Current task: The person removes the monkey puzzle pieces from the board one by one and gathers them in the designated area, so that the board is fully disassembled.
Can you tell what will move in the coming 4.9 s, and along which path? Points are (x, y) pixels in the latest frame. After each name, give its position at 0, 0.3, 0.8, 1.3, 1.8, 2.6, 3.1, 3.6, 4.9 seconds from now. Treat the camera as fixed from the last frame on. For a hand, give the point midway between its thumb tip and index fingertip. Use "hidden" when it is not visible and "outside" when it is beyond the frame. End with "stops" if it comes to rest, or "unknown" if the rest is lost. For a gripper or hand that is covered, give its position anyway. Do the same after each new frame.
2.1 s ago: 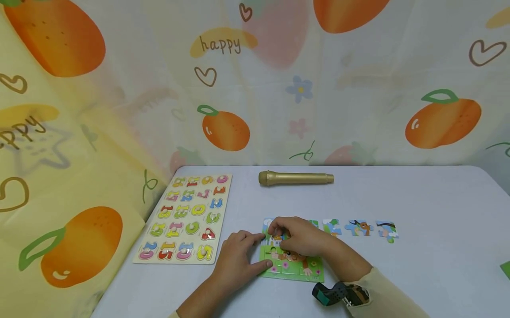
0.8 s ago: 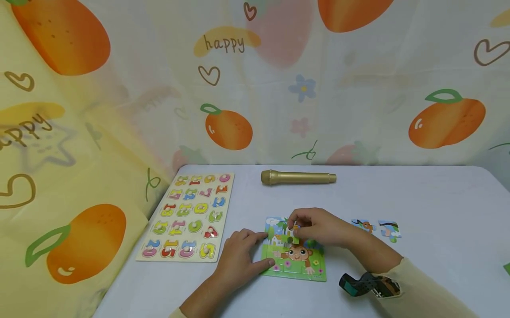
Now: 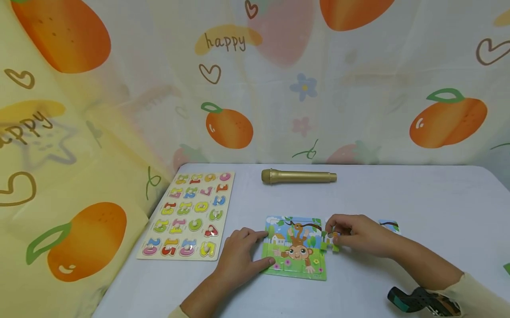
jigsaw piece with house and fence: (329, 242) (338, 246) stops
left hand: (266, 246) (267, 246) (267, 246) (267, 246) (266, 246) (275, 245) (282, 245) stops
right hand: (324, 236) (332, 242) (335, 245) (334, 243) (327, 237) (312, 234) (292, 233) stops

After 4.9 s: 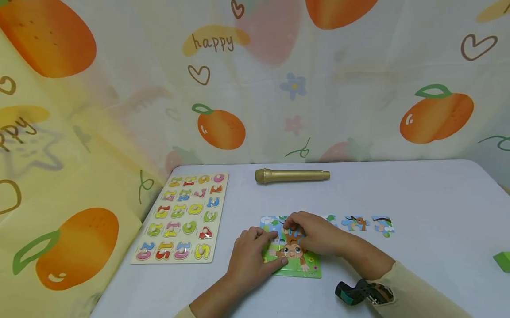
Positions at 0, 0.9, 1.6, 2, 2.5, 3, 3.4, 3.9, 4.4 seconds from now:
jigsaw piece with monkey body and eye: (290, 246) (290, 243) (326, 243) (345, 246) (364, 250) stops
left hand: (278, 245) (278, 245) (278, 246) (278, 245) (279, 245) (278, 246) (279, 247) (292, 245) (296, 245)
right hand: (287, 235) (289, 229) (319, 228) (339, 231) (354, 236) (354, 236) (353, 230) (334, 228) (309, 231)

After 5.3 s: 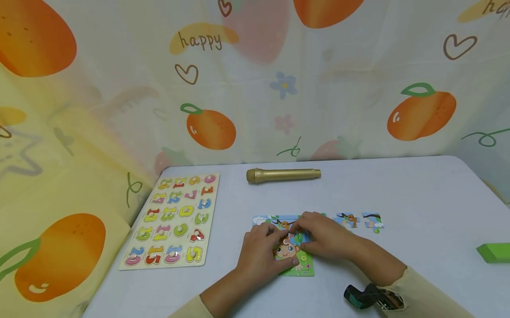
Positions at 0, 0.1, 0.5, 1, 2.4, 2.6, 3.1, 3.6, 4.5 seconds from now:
jigsaw piece with monkey eye and bushes: (298, 242) (298, 242) (298, 240) (301, 240) (373, 241) (379, 242) (377, 243) (376, 244) hidden
left hand: (289, 243) (289, 243) (289, 243) (289, 245) (288, 243) (289, 244) (289, 244) (288, 244) (264, 250)
right hand: (290, 239) (289, 239) (291, 236) (301, 233) (366, 237) (370, 238) (372, 239) (372, 238) (335, 233)

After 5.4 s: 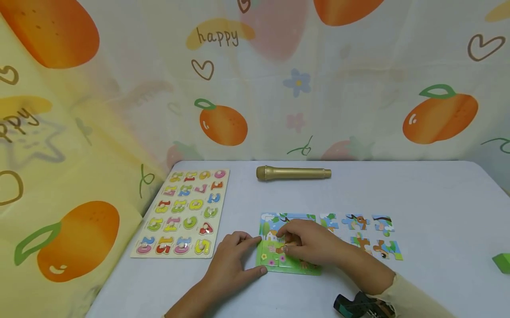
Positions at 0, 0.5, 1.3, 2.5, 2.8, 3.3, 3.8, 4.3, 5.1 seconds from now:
green corner jigsaw piece with flowers: (269, 259) (269, 259) (270, 257) (274, 257) (293, 262) (331, 270) (337, 273) (336, 273) (336, 278)
right hand: (276, 242) (273, 248) (275, 247) (280, 250) (297, 253) (324, 258) (332, 262) (330, 261) (294, 249)

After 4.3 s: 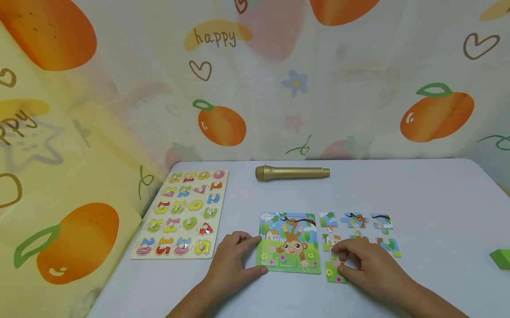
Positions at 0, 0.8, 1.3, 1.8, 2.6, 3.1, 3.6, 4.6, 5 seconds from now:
green jigsaw piece with monkey forehead: (288, 260) (288, 260) (288, 260) (288, 260) (286, 260) (285, 259) (299, 257) (361, 272) (367, 277)
left hand: (259, 252) (269, 252) (273, 254) stops
right hand: (329, 260) (293, 248) (281, 249) (288, 252) (283, 252) (279, 247) (290, 245) (350, 260) (356, 264)

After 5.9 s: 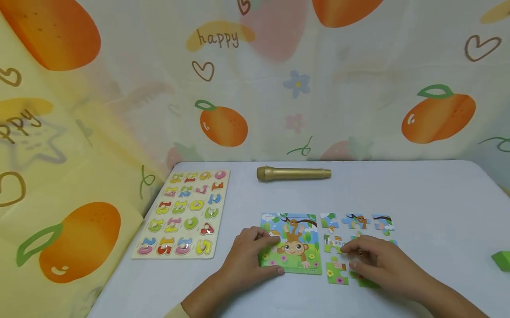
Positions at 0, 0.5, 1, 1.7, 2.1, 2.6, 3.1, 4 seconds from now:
green corner jigsaw piece with monkey hand: (310, 261) (310, 261) (310, 261) (307, 260) (309, 258) (329, 258) (361, 266) (402, 279)
left hand: (277, 254) (291, 253) stops
right hand: (340, 257) (311, 251) (298, 252) (299, 254) (301, 249) (321, 249) (352, 255) (391, 268)

